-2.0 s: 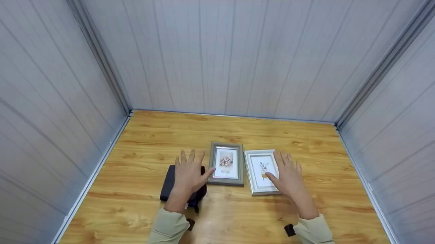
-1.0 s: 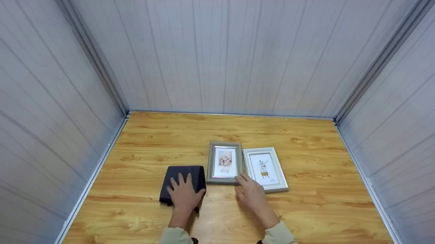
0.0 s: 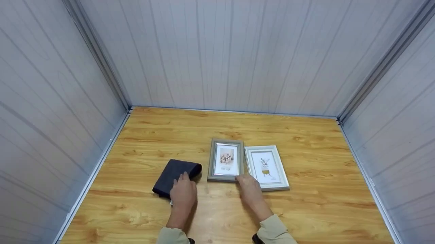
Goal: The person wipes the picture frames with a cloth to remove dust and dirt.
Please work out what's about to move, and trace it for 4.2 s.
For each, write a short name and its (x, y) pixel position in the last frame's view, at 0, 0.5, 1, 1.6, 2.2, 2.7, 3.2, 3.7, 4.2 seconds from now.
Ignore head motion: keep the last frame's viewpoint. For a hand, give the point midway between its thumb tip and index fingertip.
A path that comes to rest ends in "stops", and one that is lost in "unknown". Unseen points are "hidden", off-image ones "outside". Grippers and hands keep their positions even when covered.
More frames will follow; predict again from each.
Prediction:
dark folded cloth: (177, 179) (197, 176) (197, 173) (201, 152) (199, 169) (199, 181) (203, 165) (204, 154) (202, 175)
left hand: (187, 175) (208, 177) (209, 172) (211, 151) (213, 168) (213, 177) (215, 160) (215, 151) (215, 172)

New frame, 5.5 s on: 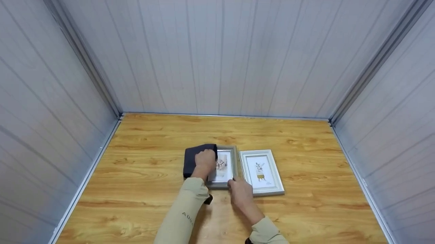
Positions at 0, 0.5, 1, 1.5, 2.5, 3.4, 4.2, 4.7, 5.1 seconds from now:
dark folded cloth: (200, 161) (205, 158) (216, 160) (213, 167) (203, 160) (216, 159) (213, 176) (214, 168) (214, 159)
left hand: (211, 158) (217, 159) (226, 164) (224, 167) (216, 152) (228, 156) (227, 182) (227, 169) (225, 162)

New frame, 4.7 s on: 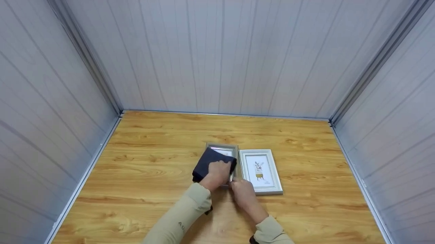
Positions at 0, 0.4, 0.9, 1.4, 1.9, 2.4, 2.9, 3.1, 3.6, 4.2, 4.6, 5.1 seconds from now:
dark folded cloth: (213, 166) (213, 157) (211, 172) (212, 167) (212, 155) (212, 171) (213, 177) (206, 176) (205, 177) (203, 178) (208, 178) (209, 179)
left hand: (226, 167) (224, 160) (220, 181) (224, 170) (225, 159) (227, 173) (226, 182) (218, 183) (218, 184) (217, 182) (221, 183) (222, 183)

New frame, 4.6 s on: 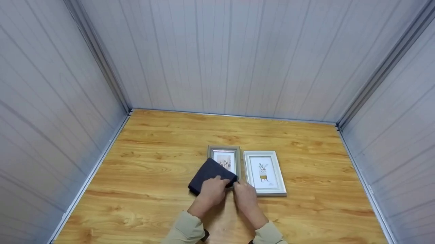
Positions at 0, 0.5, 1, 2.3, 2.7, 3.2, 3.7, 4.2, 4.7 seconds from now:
dark folded cloth: (211, 177) (213, 177) (200, 179) (215, 157) (214, 167) (214, 169) (215, 160) (213, 166) (207, 180)
left hand: (225, 182) (226, 183) (213, 181) (227, 161) (225, 172) (225, 173) (230, 156) (228, 167) (221, 182)

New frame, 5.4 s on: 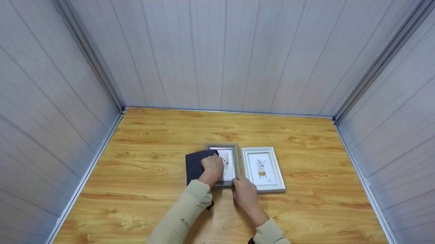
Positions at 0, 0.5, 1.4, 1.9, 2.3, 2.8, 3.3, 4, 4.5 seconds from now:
dark folded cloth: (203, 167) (208, 162) (205, 182) (194, 182) (201, 182) (225, 185) (226, 182) (227, 169) hidden
left hand: (215, 161) (224, 157) (221, 180) (211, 176) (216, 173) (240, 185) (242, 181) (240, 166) unknown
right hand: (232, 185) (232, 184) (234, 184) (272, 181) (272, 190) (267, 194) (269, 193) (265, 189) unknown

